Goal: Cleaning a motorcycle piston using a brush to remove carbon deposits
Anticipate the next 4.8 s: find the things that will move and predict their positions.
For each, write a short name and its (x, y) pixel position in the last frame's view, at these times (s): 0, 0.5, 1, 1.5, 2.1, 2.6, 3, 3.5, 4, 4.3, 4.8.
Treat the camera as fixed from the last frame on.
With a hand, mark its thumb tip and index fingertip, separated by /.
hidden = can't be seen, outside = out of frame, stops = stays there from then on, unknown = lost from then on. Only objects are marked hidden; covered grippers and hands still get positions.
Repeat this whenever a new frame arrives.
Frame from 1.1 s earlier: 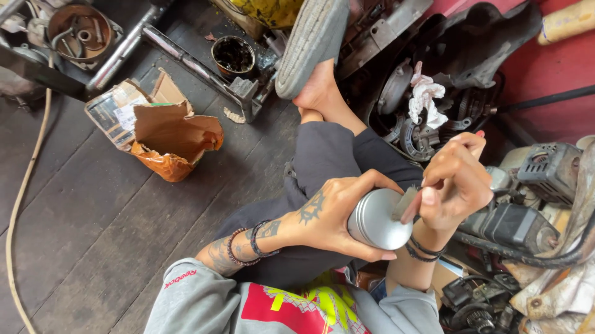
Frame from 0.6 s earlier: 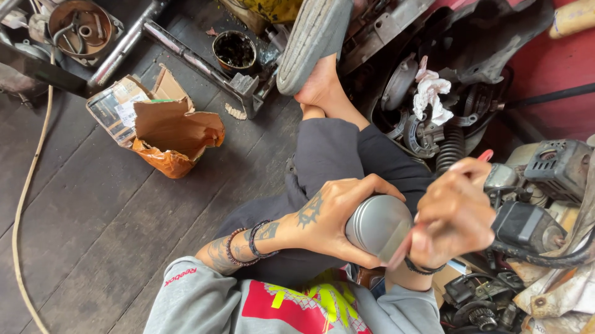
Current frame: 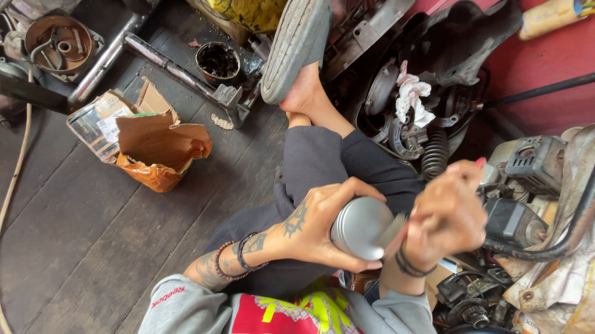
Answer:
silver metal piston: (362, 228) (359, 223) (360, 224) (373, 226) (376, 217) (379, 215) (378, 215) (380, 207) (378, 205) (379, 208) (377, 213)
wire brush with red handle: (409, 225) (437, 219) (411, 220) (420, 230) (430, 217) (434, 216) (433, 214) (435, 205) (431, 203) (434, 204) (434, 212)
torn orange-taped cardboard package: (161, 151) (161, 151) (161, 151) (161, 151) (165, 148) (119, 108) (156, 136) (165, 176) stops
opened cardboard box with white label: (108, 123) (108, 123) (108, 123) (108, 123) (108, 123) (108, 123) (108, 123) (108, 123) (91, 112) (83, 119) (264, 81)
left hand: (374, 258)/(377, 199) (372, 255)/(374, 195) (373, 255)/(374, 196) (366, 260)/(378, 180) (162, 177)/(158, 169) (99, 91)/(92, 100) (196, 165)/(184, 156) (135, 135)/(140, 133) (110, 113)/(106, 112) (69, 77)/(63, 101) (170, 30)/(147, 46)
right hand: (409, 221)/(410, 215) (448, 213)/(429, 192) (416, 225)/(424, 215) (374, 271)/(379, 188) (376, 256)/(381, 186) (385, 249)/(392, 182) (385, 249)/(391, 178) (390, 240)/(391, 171) (387, 242)/(388, 172) (389, 244)/(389, 172) (383, 252)/(384, 180)

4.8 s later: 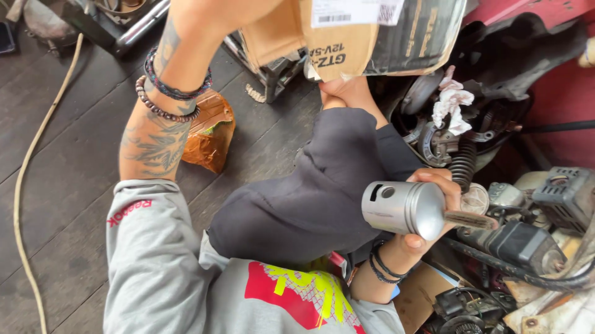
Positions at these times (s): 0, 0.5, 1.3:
silver metal piston: (403, 209) (402, 207) (419, 172)
wire brush with red handle: (464, 219) (460, 217) (472, 152)
opened cardboard box with white label: (358, 35) (404, 49) (449, 20)
left hand: outside (305, 34)/(285, 29) (580, 52)/outside
right hand: (403, 246)/(417, 179) (404, 245)/(417, 174) (460, 185)/(433, 136)

